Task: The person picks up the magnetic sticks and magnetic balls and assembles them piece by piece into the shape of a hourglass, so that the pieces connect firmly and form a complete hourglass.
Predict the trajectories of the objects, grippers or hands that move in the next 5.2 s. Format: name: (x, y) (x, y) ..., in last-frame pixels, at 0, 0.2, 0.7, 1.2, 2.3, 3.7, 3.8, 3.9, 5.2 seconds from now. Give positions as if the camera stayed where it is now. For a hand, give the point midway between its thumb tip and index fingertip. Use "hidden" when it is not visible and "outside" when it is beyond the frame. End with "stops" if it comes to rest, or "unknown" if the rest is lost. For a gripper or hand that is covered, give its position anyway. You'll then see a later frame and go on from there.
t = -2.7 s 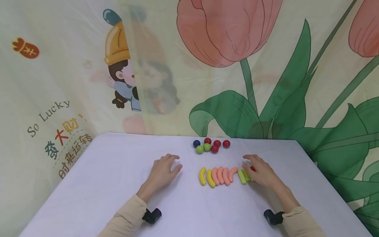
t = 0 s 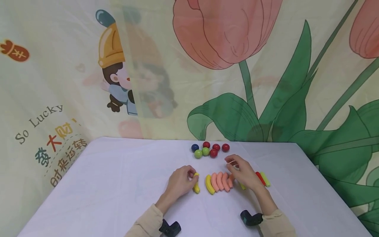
yellow curved magnetic stick: (196, 184) (193, 184) (187, 186) (180, 188) stops
red magnetic ball: (213, 153) (213, 153) (213, 153) (213, 153) (214, 154) (214, 162) (214, 163) (214, 162) (201, 169)
left hand: (195, 177) (193, 177) (186, 179) (179, 180) (181, 178) stops
right hand: (225, 164) (224, 162) (223, 162) (221, 160) (213, 156) (213, 162) (213, 162) (213, 163) (200, 170)

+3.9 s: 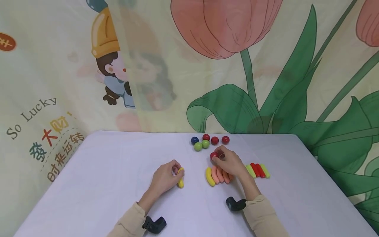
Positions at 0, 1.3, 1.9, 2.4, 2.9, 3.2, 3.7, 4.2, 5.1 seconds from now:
red magnetic ball: (214, 156) (201, 163) (193, 166) (189, 168) (186, 169) stops
right hand: (213, 156) (200, 163) (192, 166) (188, 168) (186, 169) (184, 169) (193, 166) (205, 173) (205, 176)

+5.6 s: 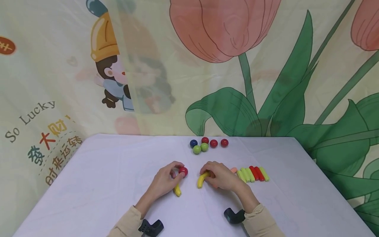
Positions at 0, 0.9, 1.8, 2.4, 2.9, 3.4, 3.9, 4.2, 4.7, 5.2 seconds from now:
yellow curved magnetic stick: (202, 178) (200, 171) (197, 170) (195, 171) (195, 171) (194, 172) (194, 171) (194, 170) stops
right hand: (202, 178) (200, 173) (197, 172) (196, 173) (195, 172) (194, 173) (196, 171) (199, 168) (205, 163) (211, 158)

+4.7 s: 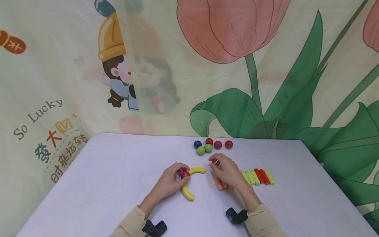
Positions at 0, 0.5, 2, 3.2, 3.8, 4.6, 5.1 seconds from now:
red magnetic ball: (229, 144) (229, 144) (228, 145) (226, 149) (222, 154) (215, 164) (209, 169)
right hand: (209, 164) (215, 160) (229, 143) (225, 150) (220, 156) (213, 166) (208, 171)

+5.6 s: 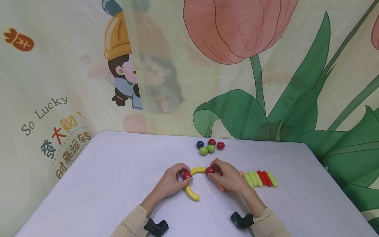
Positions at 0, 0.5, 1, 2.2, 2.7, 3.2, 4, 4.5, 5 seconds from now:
yellow curved magnetic stick: (190, 193) (193, 193) (194, 198) (193, 198) (191, 197) (191, 196) (194, 196) (196, 196) (197, 196)
red magnetic ball: (187, 176) (186, 178) (186, 185) (185, 186) (182, 186) (182, 186) stops
yellow curved magnetic stick: (198, 170) (196, 171) (195, 174) (193, 174) (189, 171) stops
red magnetic ball: (210, 171) (208, 173) (206, 173) (206, 174) (200, 171) (200, 171) (198, 169) stops
pink curved magnetic stick: (221, 187) (221, 187) (221, 187) (219, 184) (216, 181) (214, 177) (214, 171) (213, 168) (212, 168)
right hand: (208, 173) (207, 174) (214, 173) (217, 180) (215, 178) (214, 177) (214, 173) stops

